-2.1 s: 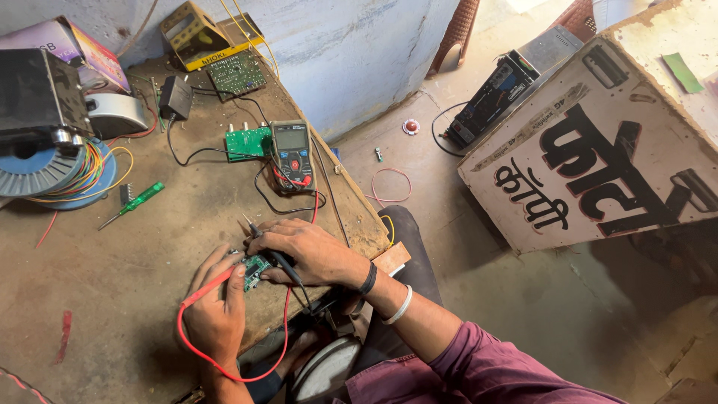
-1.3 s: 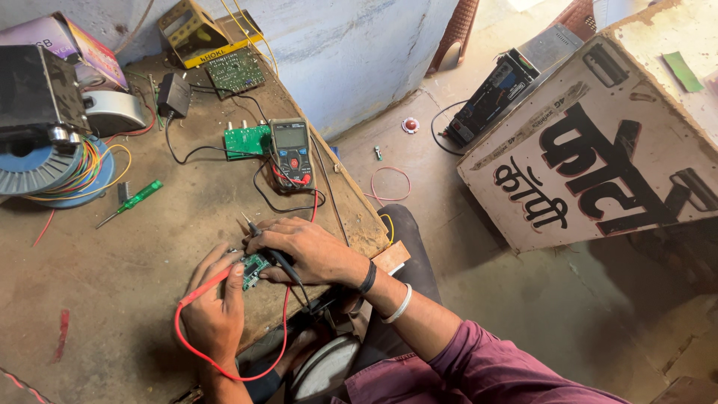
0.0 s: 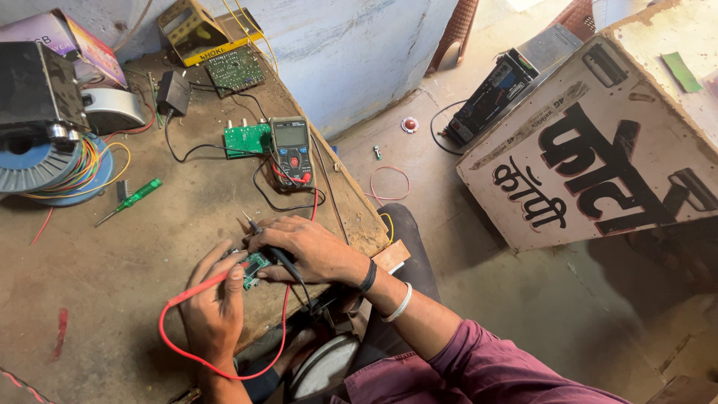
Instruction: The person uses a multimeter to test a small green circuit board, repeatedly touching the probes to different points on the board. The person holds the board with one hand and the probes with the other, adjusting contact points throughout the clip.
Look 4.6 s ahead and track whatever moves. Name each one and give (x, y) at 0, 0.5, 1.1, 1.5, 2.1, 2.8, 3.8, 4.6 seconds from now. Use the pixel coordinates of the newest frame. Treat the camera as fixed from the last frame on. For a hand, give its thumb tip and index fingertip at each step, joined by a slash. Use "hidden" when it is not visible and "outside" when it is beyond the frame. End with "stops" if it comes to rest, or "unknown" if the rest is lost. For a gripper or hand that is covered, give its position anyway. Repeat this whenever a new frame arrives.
red multimeter probe: (202, 286) (216, 285) (220, 285) (220, 282) (224, 285) (232, 289) stops
left hand: (240, 264)/(240, 255) (239, 271)/(250, 252) (228, 277)/(254, 252) (233, 271)/(246, 246) (256, 270)/(243, 251) (256, 270)/(245, 256) (250, 272)/(243, 257) (257, 273)/(243, 267)
right hand: (262, 279)/(253, 249) (266, 269)/(263, 248) (270, 267)/(262, 249) (269, 261)/(264, 249) stops

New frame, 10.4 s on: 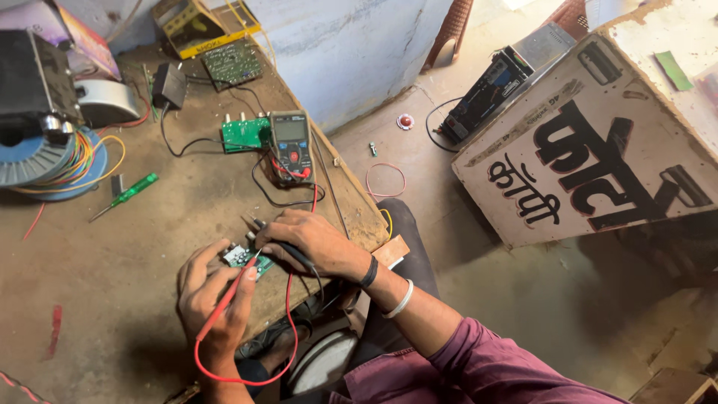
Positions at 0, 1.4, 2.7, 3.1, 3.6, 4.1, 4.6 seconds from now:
small green circuit board: (248, 260) (246, 260) (255, 266) (245, 263) (253, 267) (266, 263) (261, 270)
red multimeter probe: (228, 296) (224, 290) (223, 292) (202, 302) (224, 279) (215, 276) (214, 302)
black multimeter probe: (286, 247) (283, 243) (283, 247) (279, 250) (281, 256) (280, 255) (274, 261)
left hand: (253, 272)/(245, 271) (251, 267)/(239, 254) (246, 269)/(237, 256) (222, 278)/(214, 267) (240, 278)/(238, 258) (231, 276)/(227, 265) (236, 280)/(228, 274)
right hand: (265, 253)/(263, 246) (262, 248)/(261, 239) (263, 253)/(259, 241) (265, 271)/(252, 242) (268, 284)/(254, 251) (274, 276)/(252, 246) (267, 278)/(243, 250)

